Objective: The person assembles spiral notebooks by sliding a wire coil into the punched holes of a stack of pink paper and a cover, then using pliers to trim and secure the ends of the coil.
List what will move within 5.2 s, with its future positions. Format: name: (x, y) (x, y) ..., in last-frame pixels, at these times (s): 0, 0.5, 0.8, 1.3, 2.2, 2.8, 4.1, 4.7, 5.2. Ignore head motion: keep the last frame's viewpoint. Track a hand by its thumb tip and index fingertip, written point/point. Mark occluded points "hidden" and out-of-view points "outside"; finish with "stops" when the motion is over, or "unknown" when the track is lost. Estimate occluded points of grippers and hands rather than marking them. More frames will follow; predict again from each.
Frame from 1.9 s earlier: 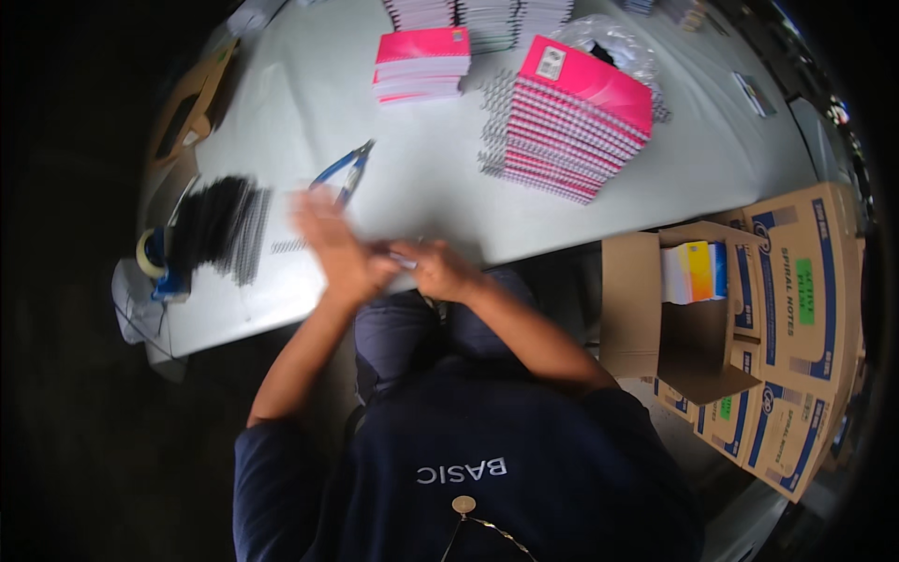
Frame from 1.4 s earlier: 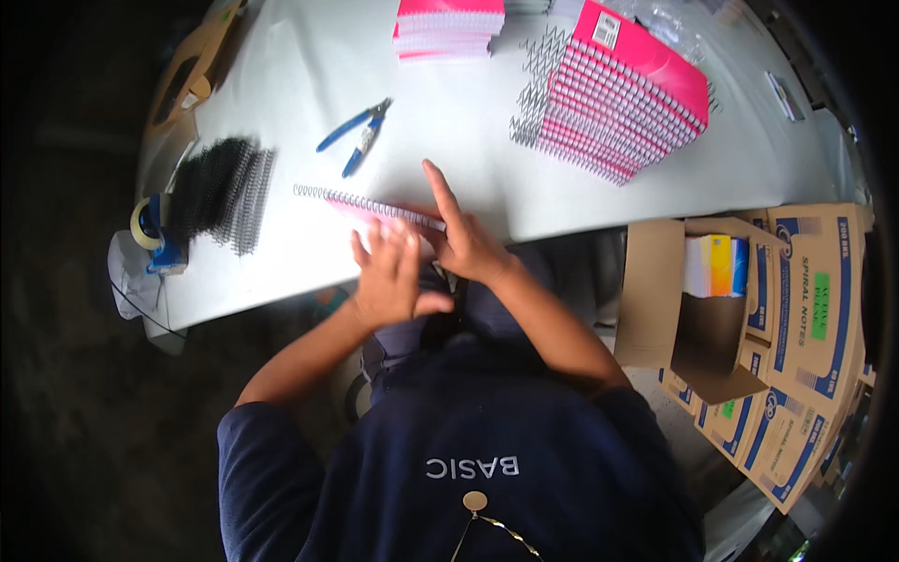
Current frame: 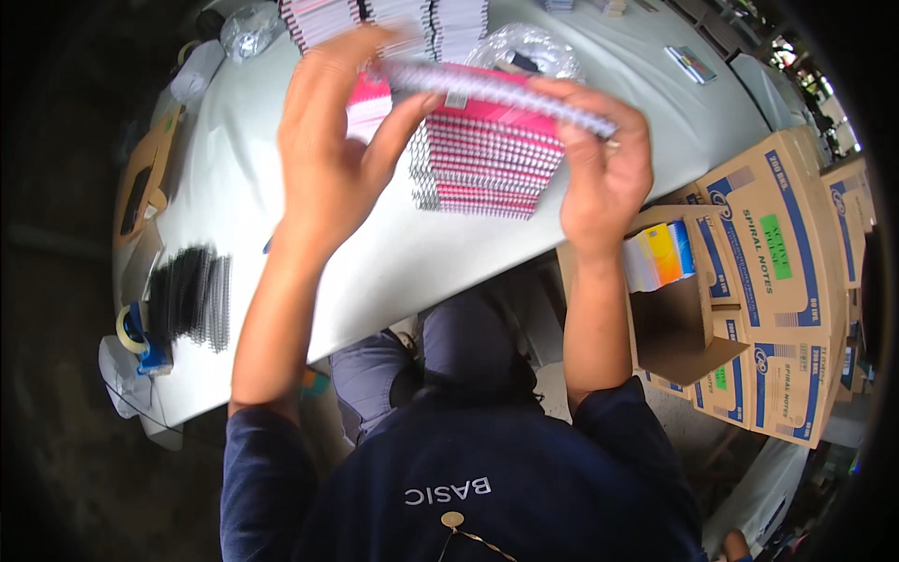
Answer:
pink spiral notebook: (492, 96) (528, 93) (503, 101) (508, 95) stops
pink spiral notebook: hidden hidden hidden (345, 90) (363, 270) (369, 289) (360, 301) (350, 339) (344, 329)
black wire coil: (485, 91) (548, 65) (520, 67) (507, 58) hidden hidden hidden hidden hidden
black wire coil: hidden hidden hidden hidden hidden (233, 283) (266, 279) (278, 302) (288, 320)
left hand: (428, 101)/(392, 37) (514, 101)/(503, 78) (439, 87)/(432, 115) (332, 110)/(326, 94) (353, 295)/(353, 290) (235, 279)/(230, 283) (354, 316)/(295, 258) (343, 341)/(270, 289) (387, 397)/(356, 332)
right hand: (559, 121)/(570, 91) (594, 123)/(592, 98) (558, 122)/(567, 113) (546, 190)/(560, 172) (377, 291)/(368, 255) (383, 291)/(367, 278) (378, 300)/(357, 285) (364, 335)/(336, 329) (368, 330)/(343, 307)

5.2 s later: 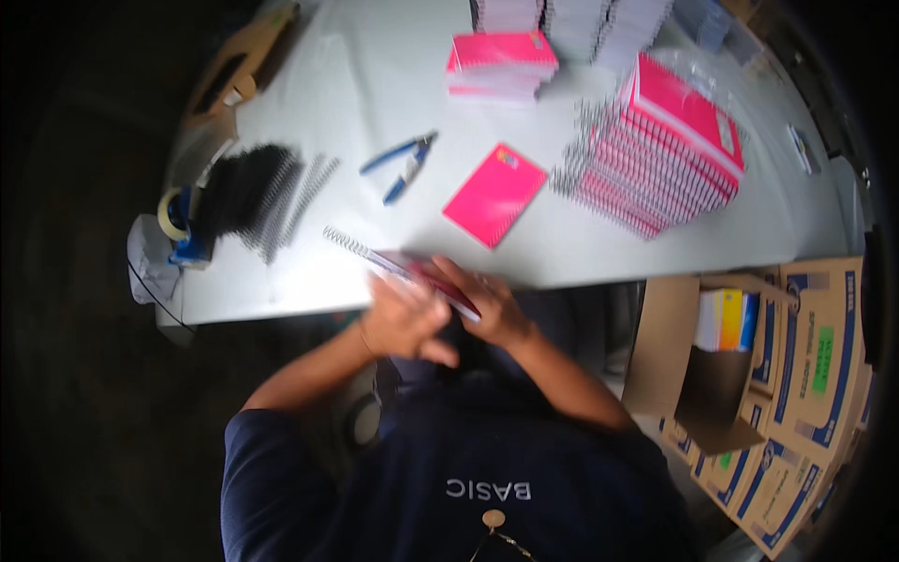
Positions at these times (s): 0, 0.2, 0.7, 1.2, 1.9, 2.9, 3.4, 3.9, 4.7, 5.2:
pink spiral notebook: (428, 284) (443, 278) (454, 279) (383, 305) (434, 259) (422, 264) (441, 263) (426, 259) (738, 106) (692, 125)
black wire coil: (368, 254) (393, 245) (389, 236) (394, 236) (399, 237) (339, 239) (352, 236) (368, 233) (739, 143) (687, 151)
left hand: (446, 369)/(445, 292) (465, 364)/(453, 280) (468, 286)/(455, 229) (408, 135)/(371, 77) (472, 339)/(444, 252) (448, 205)/(432, 208) (469, 234)/(424, 170) (451, 277)/(459, 249) (662, 107)/(687, 71) (600, 49)/(606, 84)
right hand: (451, 293)/(438, 260) (446, 288)/(445, 243) (449, 285)/(449, 257) (386, 319)/(392, 317) (432, 272)/(419, 240) (417, 273)/(409, 262) (428, 269)/(415, 253) (438, 274)/(428, 267) (759, 183)/(769, 151) (714, 153)/(745, 157)

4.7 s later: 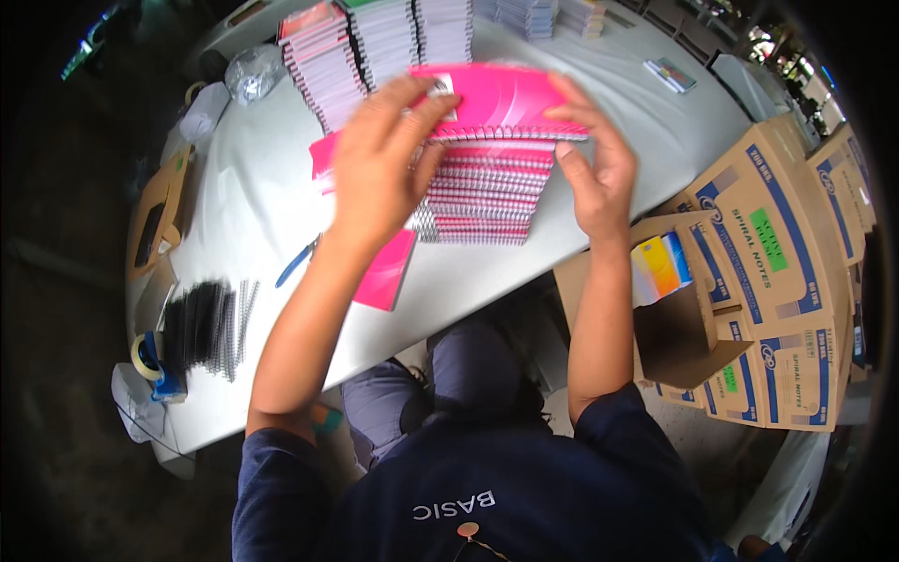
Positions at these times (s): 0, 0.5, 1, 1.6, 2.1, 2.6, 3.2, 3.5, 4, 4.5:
pink spiral notebook: (494, 103) (490, 136) (488, 130) stops
pink spiral notebook: (384, 270) (384, 270) (384, 270) (394, 266) (363, 332) (372, 322) (372, 319) (371, 318) (370, 317) (377, 351)
black wire coil: (499, 133) (487, 163) (484, 157) (478, 154) stops
black wire coil: hidden hidden hidden hidden hidden hidden (241, 316) (306, 341) (290, 331) (285, 345)
left hand: (443, 144)/(443, 105) (396, 120)/(417, 143) (408, 117)/(421, 139) (375, 264)/(374, 231) (340, 341)/(321, 319) (305, 336)/(302, 314) (252, 331)/(251, 311) (305, 339)/(314, 352) (315, 338)/(302, 312) (372, 393)/(317, 350)
right hand: (555, 147)/(548, 115) (524, 145)/(554, 130) (531, 139)/(542, 140) (456, 319)/(447, 319) (394, 329)/(391, 315) (381, 336)/(366, 317) (378, 326)/(363, 315) unknown

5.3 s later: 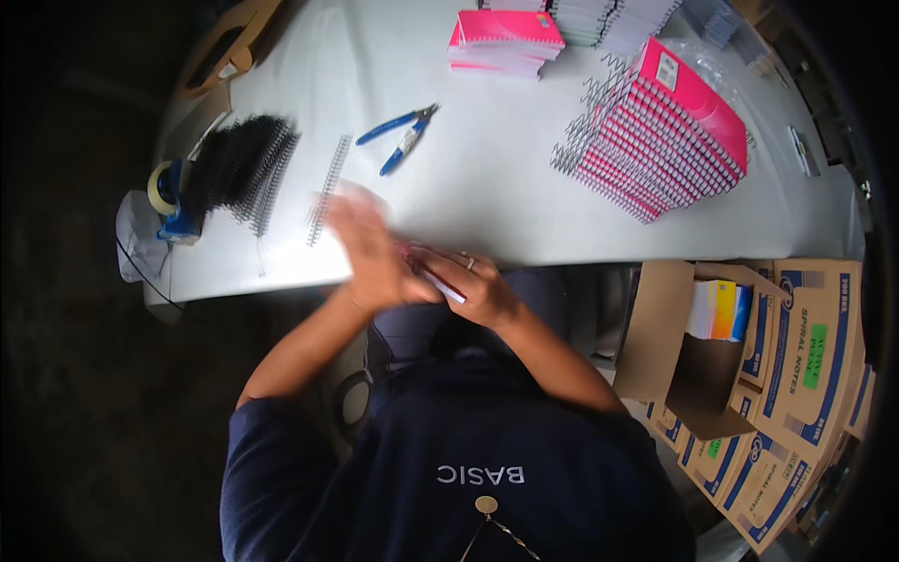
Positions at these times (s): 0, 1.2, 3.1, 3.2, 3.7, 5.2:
pink spiral notebook: (433, 278) (448, 246) (437, 239) (444, 244) (780, 101) (695, 97)
pink spiral notebook: hidden (513, 26) (513, 26) (513, 26) (513, 26) (498, 173)
black wire coil: hidden (347, 233) (361, 210) (425, 181) (814, 117) hidden
left hand: (449, 307)/(399, 224) (453, 251)/(460, 233) (452, 257)/(462, 240) (455, 258)/(463, 235) (763, 127)/(741, 55) (478, 195)/(479, 192)
right hand: (435, 270)/(416, 248) (434, 256)/(427, 238) (426, 247)/(415, 238) (436, 251)/(425, 235) (813, 190)/(814, 163) (488, 213)/(508, 166)

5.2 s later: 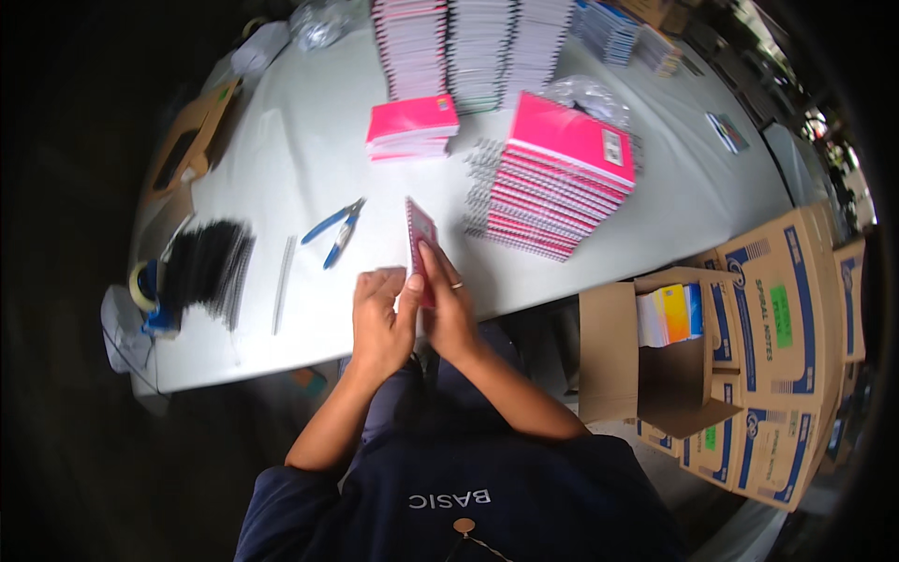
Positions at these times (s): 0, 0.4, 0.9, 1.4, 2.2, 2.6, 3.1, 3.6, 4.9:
pink spiral notebook: (423, 250) (417, 279) (411, 286) (410, 286) (401, 305) (390, 331) (380, 343) (390, 328) (411, 327)
black wire coil: (284, 284) (284, 284) (302, 270) (331, 282) (317, 273) (304, 296) (285, 315) (350, 304) (345, 301)
left hand: (403, 274)/(407, 270) (385, 297)/(381, 265) (301, 275)/(307, 273) (335, 283)/(333, 289) (392, 332)/(358, 273) (395, 389)/(362, 321) (374, 346)/(301, 277) (420, 408)/(398, 337) (423, 316)/(431, 298)
right hand: (418, 287)/(426, 244) (424, 287)/(417, 266) (420, 294)/(407, 276) (421, 293)/(410, 276) (415, 311)/(399, 293) (403, 329)/(382, 313) (395, 339)/(375, 323) (393, 336)/(381, 310) (408, 316)/(407, 300)

